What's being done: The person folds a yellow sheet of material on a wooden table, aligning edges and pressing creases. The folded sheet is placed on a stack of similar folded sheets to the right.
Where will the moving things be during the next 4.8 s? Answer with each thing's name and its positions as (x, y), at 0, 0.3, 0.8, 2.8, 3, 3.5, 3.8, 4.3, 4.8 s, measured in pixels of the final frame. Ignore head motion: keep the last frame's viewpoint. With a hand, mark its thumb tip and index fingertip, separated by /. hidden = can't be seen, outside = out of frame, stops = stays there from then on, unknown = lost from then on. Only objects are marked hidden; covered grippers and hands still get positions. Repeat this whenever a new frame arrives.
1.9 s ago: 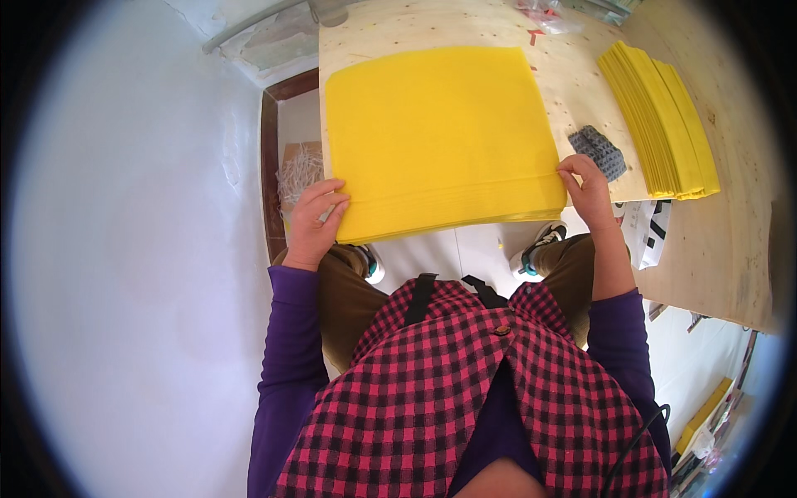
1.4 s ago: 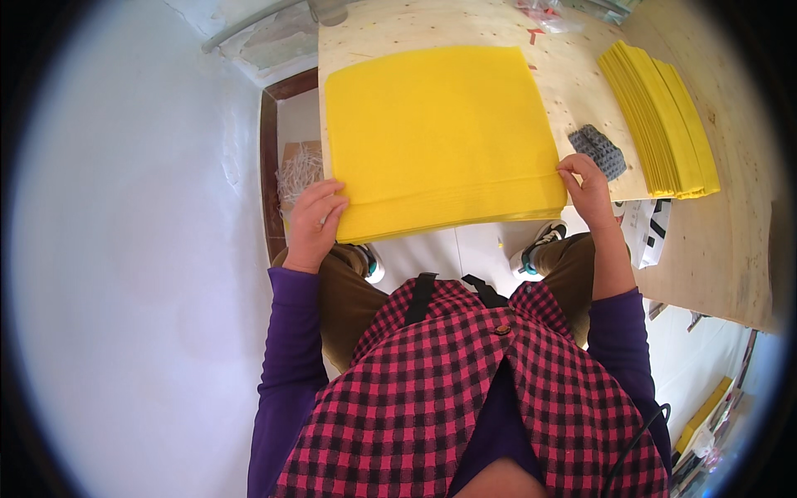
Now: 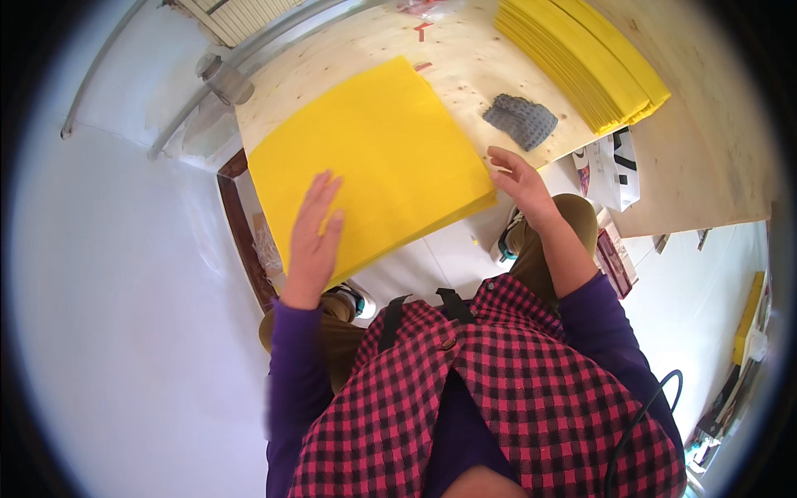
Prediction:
left hand: (341, 213)/(338, 182) (434, 178)/(439, 150) (447, 196)/(441, 157) (457, 201)/(444, 157) (453, 200)/(443, 156) (444, 191)/(441, 158) (448, 195)/(443, 157) stops
right hand: (490, 174)/(490, 150) (474, 188)/(479, 160) (471, 192)/(475, 161) (471, 176)/(467, 152) (461, 162)/(457, 153) (477, 145)/(474, 129) (522, 116)/(525, 104) (517, 110)/(522, 114) (525, 112)/(528, 117)

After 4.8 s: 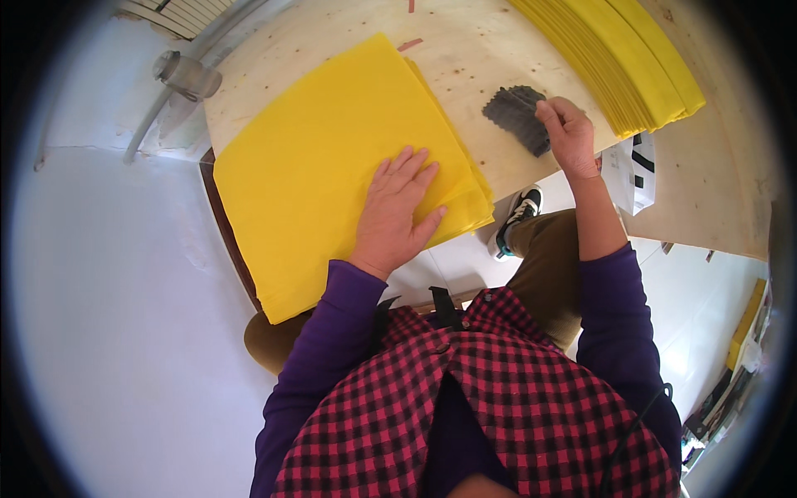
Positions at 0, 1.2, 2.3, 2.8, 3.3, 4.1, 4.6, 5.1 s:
left hand: (439, 209)/(433, 166) (432, 202)/(430, 165) (438, 207)/(430, 164) (440, 221)/(433, 165) (423, 206)/(422, 178) stops
right hand: (536, 106)/(539, 111) (472, 191)/(476, 187) (462, 182)/(465, 177) (458, 179)/(461, 174) (480, 146)/(480, 144) (515, 112)/(516, 111) (474, 203)/(470, 190) (468, 192)/(470, 186)

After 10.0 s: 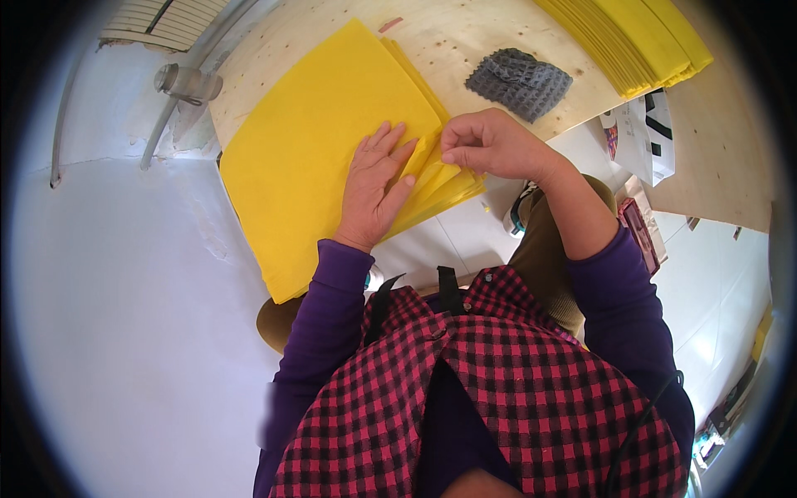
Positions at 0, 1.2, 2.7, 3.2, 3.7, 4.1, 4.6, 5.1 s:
right hand: (444, 158)/(450, 159) (471, 100)/(470, 92) (452, 160)/(454, 154) (452, 160)/(455, 156) (448, 159)/(454, 155) (443, 156)/(445, 151) stops

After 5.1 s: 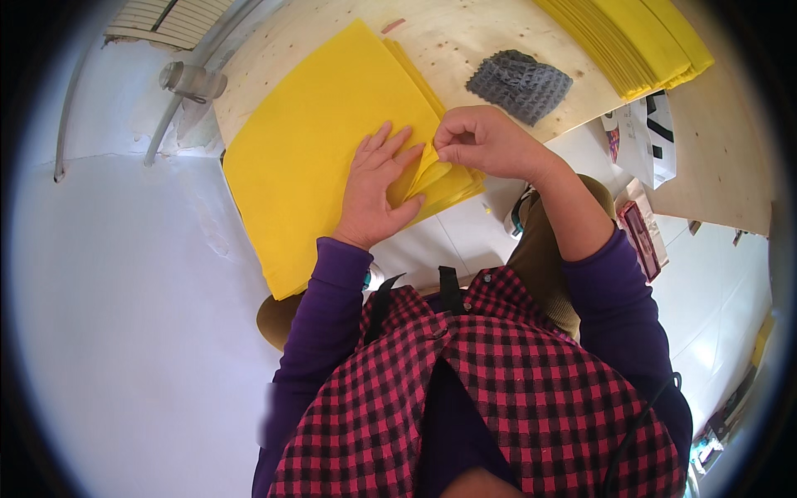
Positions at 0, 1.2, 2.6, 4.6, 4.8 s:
right hand: (441, 157)/(445, 152) (478, 161)/(468, 141) (480, 179)/(474, 142) (468, 173)/(470, 168) (465, 168)/(469, 165)

